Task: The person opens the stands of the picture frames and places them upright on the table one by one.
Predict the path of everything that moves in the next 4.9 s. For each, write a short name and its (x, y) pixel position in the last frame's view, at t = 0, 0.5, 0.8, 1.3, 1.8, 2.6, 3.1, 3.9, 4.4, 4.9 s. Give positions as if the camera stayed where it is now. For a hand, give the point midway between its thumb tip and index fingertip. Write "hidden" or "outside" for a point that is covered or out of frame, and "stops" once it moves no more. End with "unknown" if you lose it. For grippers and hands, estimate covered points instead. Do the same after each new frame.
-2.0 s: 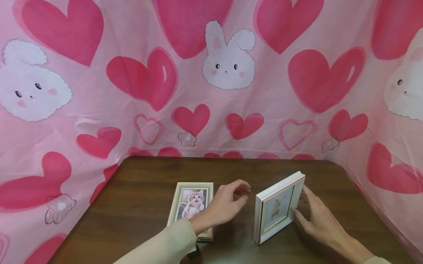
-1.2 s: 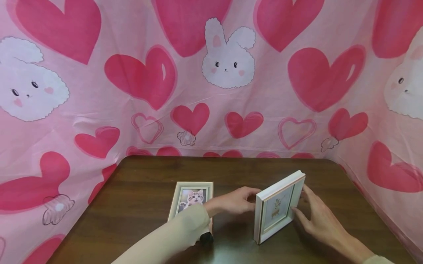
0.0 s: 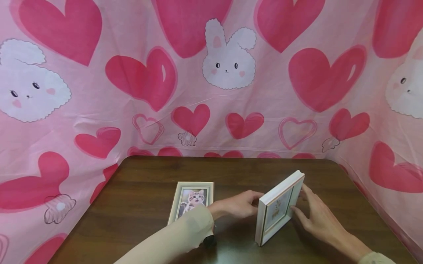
left hand: (270, 212) (271, 212) (271, 212) (271, 211) (271, 211) (268, 210) (269, 207) (267, 205) stops

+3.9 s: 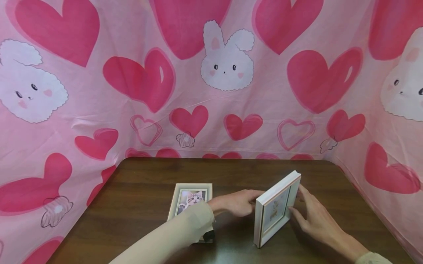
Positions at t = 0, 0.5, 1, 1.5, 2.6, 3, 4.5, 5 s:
white picture frame with plant print: (277, 209) (277, 209) (275, 208) (274, 206) (270, 203) stops
left hand: (266, 207) (265, 205) (264, 204) (263, 203) (260, 198) (261, 197) (247, 183) (238, 185)

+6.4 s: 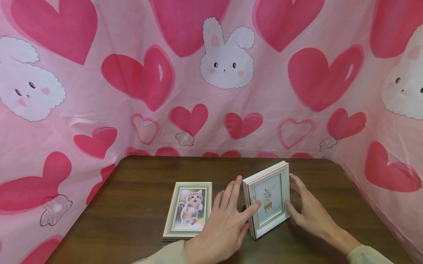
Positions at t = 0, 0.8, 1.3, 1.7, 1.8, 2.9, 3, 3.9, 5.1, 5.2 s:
white picture frame with plant print: (268, 200) (268, 200) (268, 200) (268, 200) (268, 199) (269, 198) (269, 198) (271, 194) (272, 189) (272, 189)
left hand: (256, 217) (254, 212) (255, 210) (254, 208) (254, 207) (252, 202) (252, 202) (252, 196) (251, 186) (251, 186)

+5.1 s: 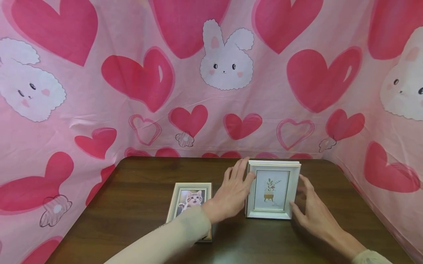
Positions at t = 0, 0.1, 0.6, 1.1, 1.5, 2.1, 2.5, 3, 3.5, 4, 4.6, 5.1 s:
left hand: (251, 187) (251, 187) (252, 182) (253, 182) (253, 183) (255, 183) (252, 184) (246, 192) (240, 202) (236, 212) (231, 217) (224, 217)
right hand: (297, 192) (297, 192) (299, 193) (300, 194) (300, 194) (302, 193) (304, 192) (295, 197) (279, 208) (270, 215) (258, 217) (254, 218)

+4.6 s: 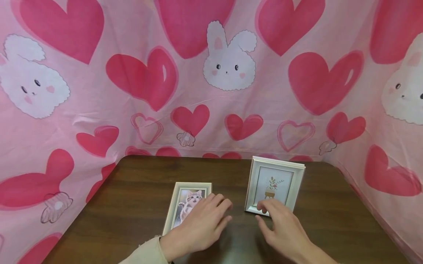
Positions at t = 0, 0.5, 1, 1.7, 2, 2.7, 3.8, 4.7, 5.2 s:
left hand: (232, 217) (224, 217) (214, 215) (202, 206) (194, 202) (181, 199) (171, 197) (171, 201) (172, 203)
right hand: (259, 217) (254, 218) (247, 214) (240, 210) (237, 212) (230, 212) (223, 207) (215, 208) (210, 207)

